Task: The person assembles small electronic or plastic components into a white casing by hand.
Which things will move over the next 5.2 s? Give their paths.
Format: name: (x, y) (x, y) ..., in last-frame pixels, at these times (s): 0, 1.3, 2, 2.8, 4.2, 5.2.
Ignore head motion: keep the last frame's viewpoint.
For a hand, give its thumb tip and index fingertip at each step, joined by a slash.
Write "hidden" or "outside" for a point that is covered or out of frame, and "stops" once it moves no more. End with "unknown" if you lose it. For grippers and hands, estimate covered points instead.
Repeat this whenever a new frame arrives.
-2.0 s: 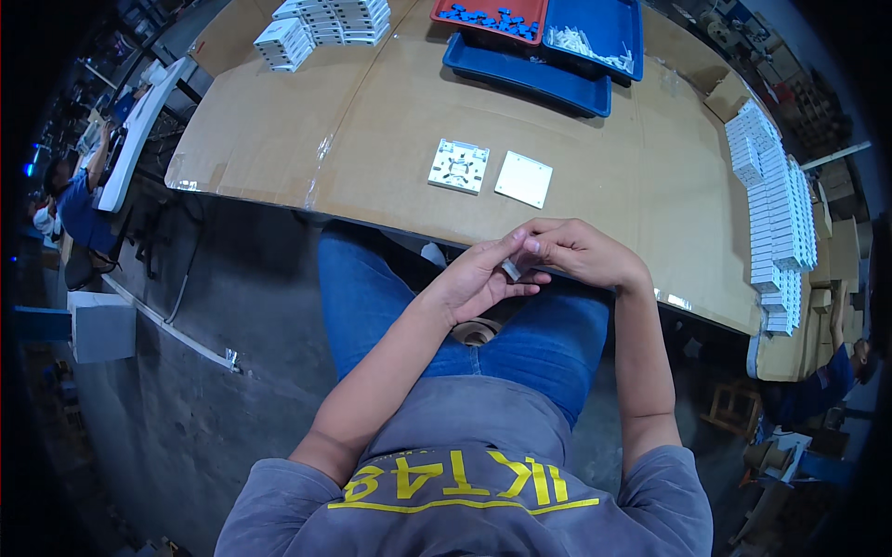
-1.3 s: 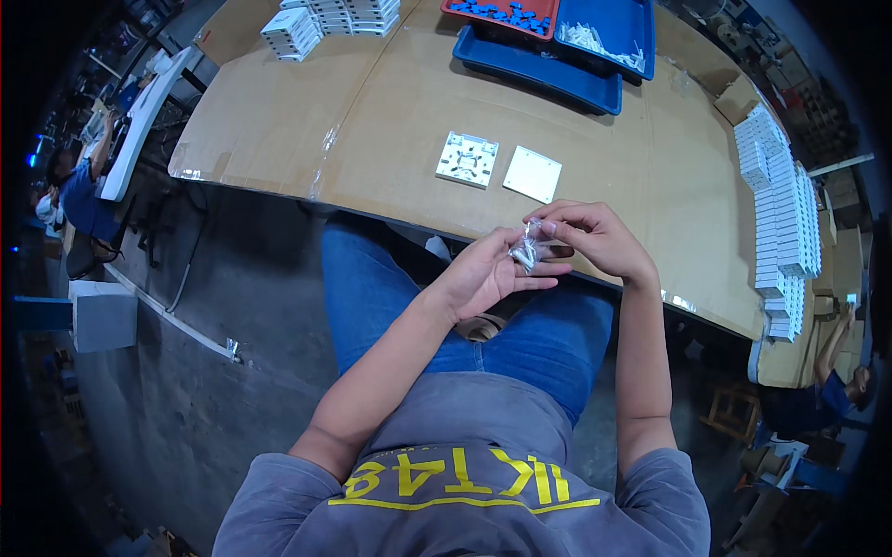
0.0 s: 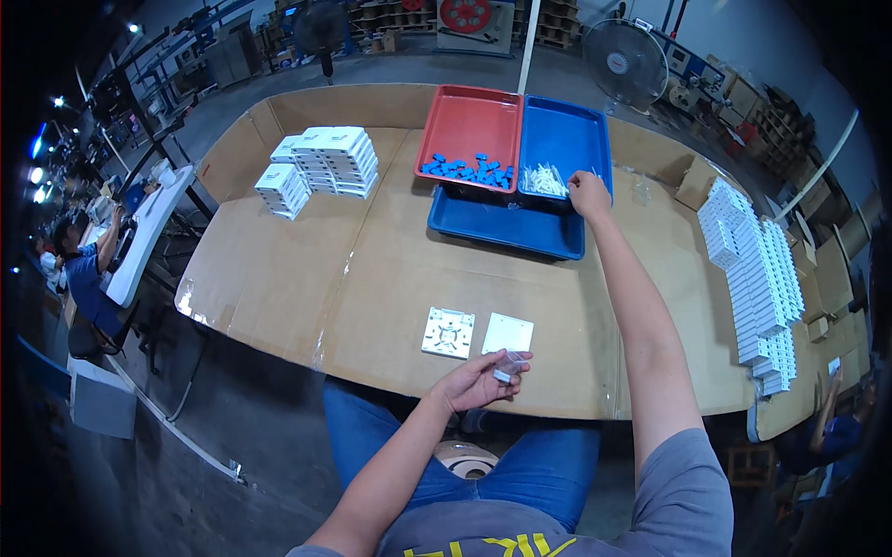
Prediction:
small clear plastic bag of parts: (507, 368) (506, 364) (506, 405) (506, 413) (515, 424) (501, 410)
thin white plastic stick: (594, 173) (621, 168) (531, 386) hidden hidden hidden
left hand: (501, 350)/(528, 355) (495, 347)/(524, 355) (499, 386)/(526, 390) (506, 395)/(527, 402) (517, 420)/(513, 414) (491, 405)/(490, 394)
right hand: (573, 183)/(571, 183) (620, 190)/(613, 189) (557, 382)/(558, 375) (522, 410)/(520, 405) (526, 417)/(522, 410) (512, 413)/(511, 407)

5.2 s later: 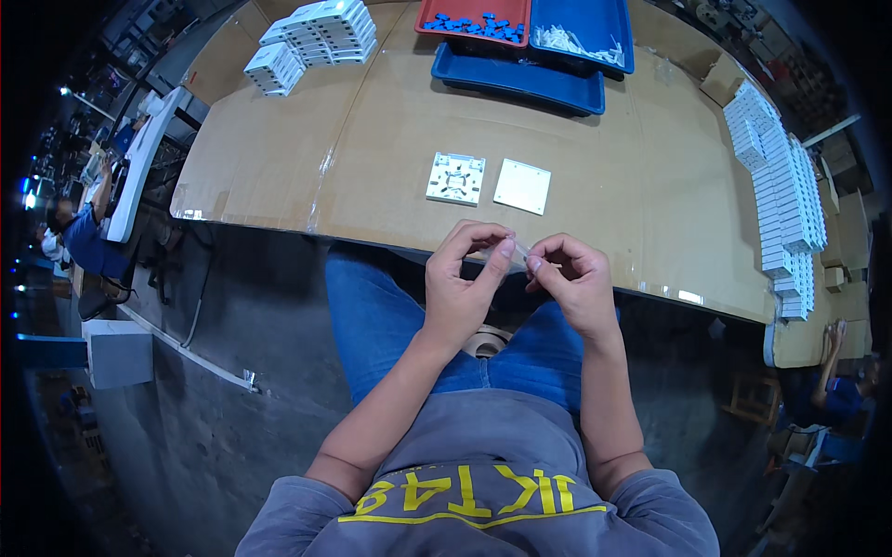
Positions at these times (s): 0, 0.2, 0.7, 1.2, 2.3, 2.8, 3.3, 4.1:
small clear plastic bag of parts: (519, 255) (517, 257) (516, 254) (522, 259) (526, 269) (527, 268) (528, 270) (520, 264)
left hand: (506, 245)/(505, 233) (509, 244)/(506, 237) (505, 239)/(503, 236) (513, 243)/(510, 240) (520, 256)/(517, 248) (522, 256)/(521, 249) (524, 258)/(523, 251) (512, 246)/(515, 246)

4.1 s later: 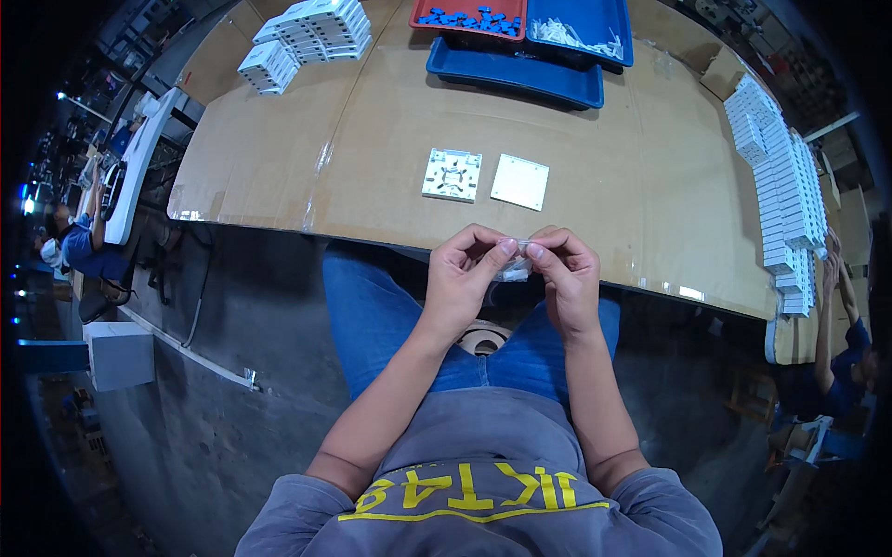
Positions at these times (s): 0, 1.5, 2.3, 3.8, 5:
right hand: (531, 249)/(531, 247) (517, 253)/(518, 237) (517, 253)/(517, 236) (534, 249)/(533, 221) (526, 250)/(519, 240)

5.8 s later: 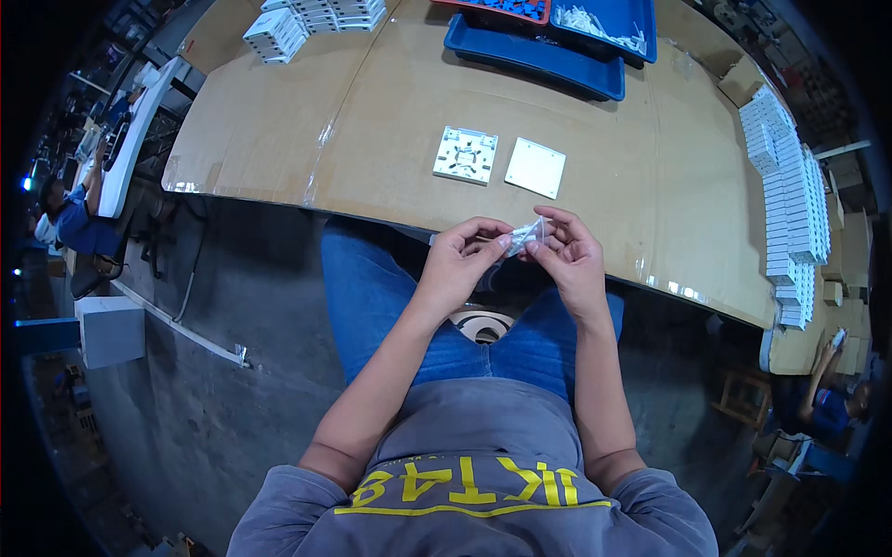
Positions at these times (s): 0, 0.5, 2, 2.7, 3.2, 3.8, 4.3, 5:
small clear plastic bag of parts: (525, 237) (518, 236) (513, 236) (493, 215) (472, 155) (470, 161) stops
left hand: (510, 246)/(510, 230) (506, 244)/(505, 231) (496, 231)/(499, 219) (480, 221)/(481, 205) (455, 154)/(454, 147) (456, 164)/(454, 158) (457, 193)/(458, 171) (457, 192)/(456, 171)
right hand: (531, 244)/(535, 209) (524, 242)/(525, 227) (527, 240)/(530, 218) (512, 222)/(509, 208) (488, 157)/(488, 150) (487, 172)/(491, 167) (485, 177)/(484, 171) (485, 179)/(485, 169)

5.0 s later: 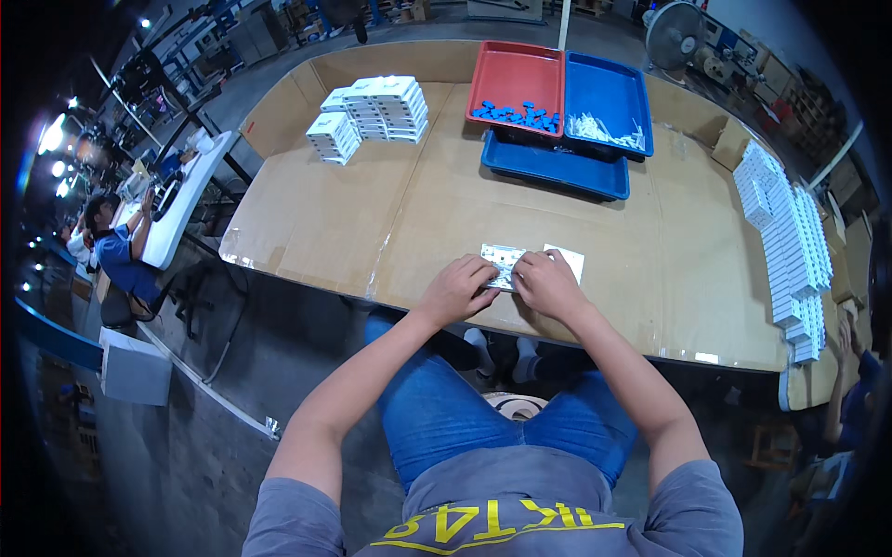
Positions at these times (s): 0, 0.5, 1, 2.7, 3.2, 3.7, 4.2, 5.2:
small blue plastic part: hidden hidden hidden (543, 85) (589, 157) (580, 221) (548, 249) (486, 250)
left hand: (496, 291)/(495, 274) (496, 286)/(495, 268) (497, 290)/(493, 246) (498, 289)/(487, 245) (497, 291)/(484, 242) stops
right hand: (519, 279)/(518, 271) (524, 274)/(510, 267) (523, 235)/(520, 232) (541, 104)/(541, 98) (586, 164)/(596, 158) (594, 229)/(571, 213) (545, 261)/(554, 244) (495, 260)/(496, 246)

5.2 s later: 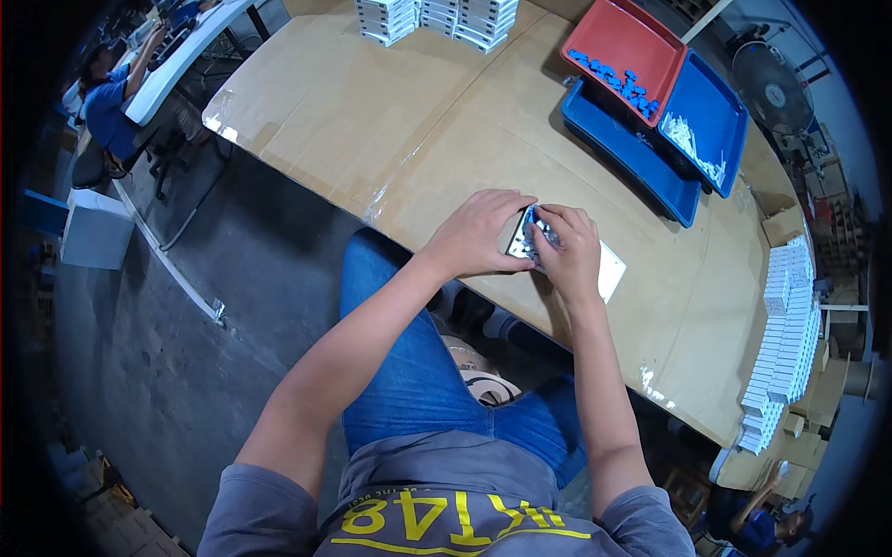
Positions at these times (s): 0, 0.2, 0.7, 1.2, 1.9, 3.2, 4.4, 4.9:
small clear plastic bag of parts: (528, 242) (528, 242) (528, 242) (528, 242) (528, 242) (512, 306) (538, 349) (536, 353)
white square casing base: (531, 240) (531, 240) (531, 240) (531, 240) (536, 236) (513, 308) (539, 353) (537, 359)
white square casing lid: (606, 270) (606, 270) (606, 270) (606, 270) (603, 277) (706, 342) (565, 353) (553, 360)
small blue plastic part: (531, 216) (531, 217) (531, 216) (526, 219) (533, 217) (538, 339) (557, 380) (555, 383)
left hand: (530, 262)/(531, 201) (529, 263)/(533, 201) (523, 262)/(533, 201) (519, 264)/(534, 205) (551, 275)/(526, 206) (491, 279)/(549, 298) (517, 318)/(561, 334) (519, 322)/(562, 333)
right hand: (535, 229)/(541, 214) (535, 229)/(540, 214) (523, 246)/(537, 219) (523, 238)/(535, 217) (589, 298)/(605, 272) (729, 344)/(716, 280) (564, 356)/(552, 326) (554, 358)/(543, 333)

